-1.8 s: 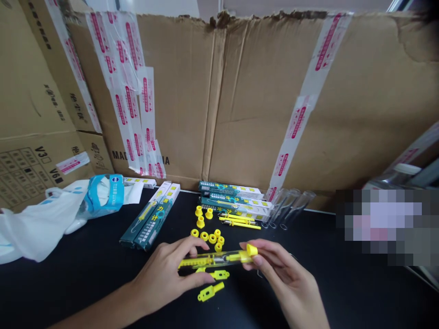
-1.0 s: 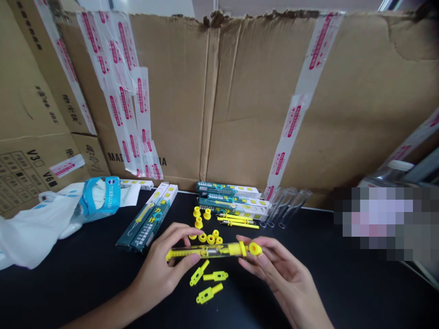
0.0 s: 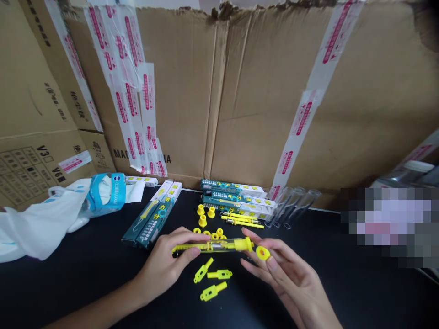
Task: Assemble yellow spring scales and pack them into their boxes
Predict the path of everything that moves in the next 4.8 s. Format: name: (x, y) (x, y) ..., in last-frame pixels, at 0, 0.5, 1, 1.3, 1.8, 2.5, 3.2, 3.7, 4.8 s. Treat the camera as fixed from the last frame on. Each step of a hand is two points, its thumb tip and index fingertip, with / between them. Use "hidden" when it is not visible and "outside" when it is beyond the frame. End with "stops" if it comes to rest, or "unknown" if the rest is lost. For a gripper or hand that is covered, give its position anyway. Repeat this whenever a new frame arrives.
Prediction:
clear and yellow spring scale body: (211, 246) (210, 245) (211, 246) (210, 249) (211, 246) (213, 253) (212, 251) (213, 248) (233, 244)
yellow screw cap: (263, 253) (260, 248) (257, 246) (254, 250) (252, 248) (255, 257) (254, 253) (258, 247) (271, 232)
left hand: (200, 246)/(211, 241) (197, 243)/(209, 239) (198, 244)/(209, 241) (199, 246)/(210, 243) (198, 243)/(208, 240) (201, 249)/(211, 246) (201, 249)/(210, 246) (203, 248)/(213, 244) (203, 258)/(218, 233)
right hand: (267, 252)/(259, 249) (262, 255)/(256, 245) (261, 255)/(255, 244) (256, 256)/(252, 245) (254, 258)/(251, 256) (254, 256)/(254, 261) (248, 262)/(248, 246) (250, 253)/(248, 240) (269, 235)/(262, 229)

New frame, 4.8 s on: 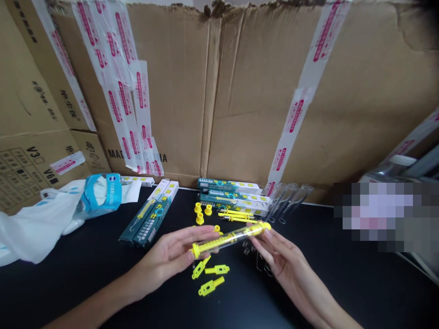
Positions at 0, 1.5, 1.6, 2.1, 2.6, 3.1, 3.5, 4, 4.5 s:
clear and yellow spring scale body: (229, 239) (229, 255) stops
left hand: (200, 254)/(214, 230) (200, 272)/(220, 265) (197, 271)/(220, 264) (198, 273)/(221, 263) (200, 274)/(221, 265) (200, 274)/(223, 264) (199, 274)/(223, 265) (201, 275)/(224, 266) (202, 275)/(225, 267)
right hand: (264, 230)/(258, 224) (266, 234)/(261, 212) (264, 234)/(259, 213) (264, 235)/(258, 216) (263, 235)/(259, 217) (261, 236)/(259, 225) (263, 235)/(255, 219) (262, 236)/(259, 225) (262, 235)/(259, 229)

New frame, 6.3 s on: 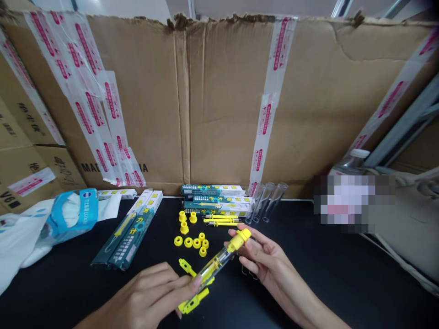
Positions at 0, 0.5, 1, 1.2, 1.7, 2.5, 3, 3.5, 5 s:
right hand: (242, 238)/(237, 225) (242, 238)/(241, 230) (242, 237)/(237, 236) (242, 239)/(239, 234) (242, 242)/(237, 217) (242, 240)/(236, 224) (242, 238)/(244, 237) (240, 241)/(233, 227) (241, 241)/(238, 235)

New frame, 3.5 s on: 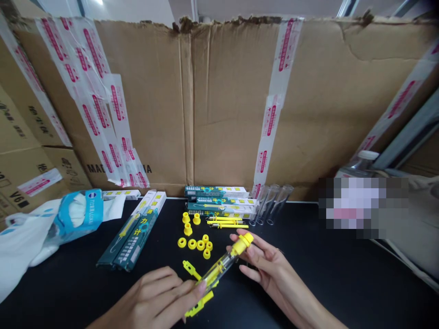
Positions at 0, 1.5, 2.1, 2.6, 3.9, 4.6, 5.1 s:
yellow screw cap: (248, 238) (249, 238) (248, 239) (251, 239) (251, 240) (257, 239) (255, 237)
left hand: (184, 303)/(206, 288) (186, 301)/(209, 287) (187, 303)/(208, 290) (186, 303)/(207, 289) (186, 300)/(209, 286) (180, 288)/(205, 271) (186, 292)/(209, 277)
right hand: (245, 244)/(238, 230) (246, 244)/(243, 238) (246, 245)/(239, 227) (247, 244)/(244, 241) (248, 245)/(247, 243) (253, 242)/(245, 232) (252, 241)/(246, 230)

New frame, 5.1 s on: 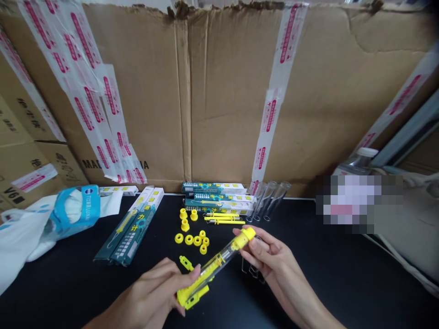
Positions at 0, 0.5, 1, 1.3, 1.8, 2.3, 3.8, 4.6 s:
clear and yellow spring scale body: (214, 266) (213, 271) (217, 269) (215, 265) (203, 260) (200, 259) (178, 257) (163, 267)
yellow screw cap: (250, 233) (249, 235) (255, 235) (250, 233) (244, 242) (240, 249) (207, 252) (205, 256)
metal wire handle loop: hidden hidden hidden hidden hidden hidden (279, 267) (220, 278)
left hand: (181, 287)/(205, 273) (177, 289)/(203, 277) (173, 289)/(201, 274) (179, 297)/(199, 277) (183, 279)/(194, 256) (179, 270)/(188, 259) (181, 260)/(184, 245) (184, 268)/(191, 252)
right hand: (247, 237)/(242, 226) (247, 237)/(239, 227) (250, 237)/(244, 234) (251, 236)/(245, 223) (240, 248)/(235, 234) (234, 260)/(229, 245) (271, 255)/(270, 260) (220, 267)/(213, 267)

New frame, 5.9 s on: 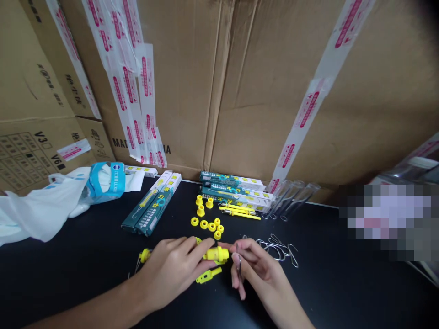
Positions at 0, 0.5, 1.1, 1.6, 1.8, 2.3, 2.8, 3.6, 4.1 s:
clear and yellow spring scale body: (183, 255) (187, 259) (184, 249) (187, 253) (187, 253) (180, 259) (179, 261) (179, 267) (180, 273)
yellow screw cap: (225, 254) (231, 260) (226, 252) (228, 257) (228, 257) (222, 262) (223, 264) (225, 270) (227, 274)
metal wire handle loop: (239, 270) (245, 273) (234, 263) (230, 264) (231, 264) (224, 272) (223, 270) (226, 276) (231, 284)
left hand: (215, 261)/(213, 246) (217, 267)/(218, 256) (209, 258)/(211, 246) (211, 264)/(214, 250) (210, 265)/(215, 249) (219, 267)/(205, 263) (220, 272)/(205, 267) (222, 273)/(212, 271) (227, 280)/(219, 274)
right hand: (233, 251)/(232, 257) (229, 260)/(237, 269) (235, 258)/(226, 248) (241, 259)/(226, 248) (244, 262)/(227, 248) (231, 269)/(222, 261) (230, 273)/(219, 255) (240, 273)/(216, 265) (239, 273)/(224, 282)

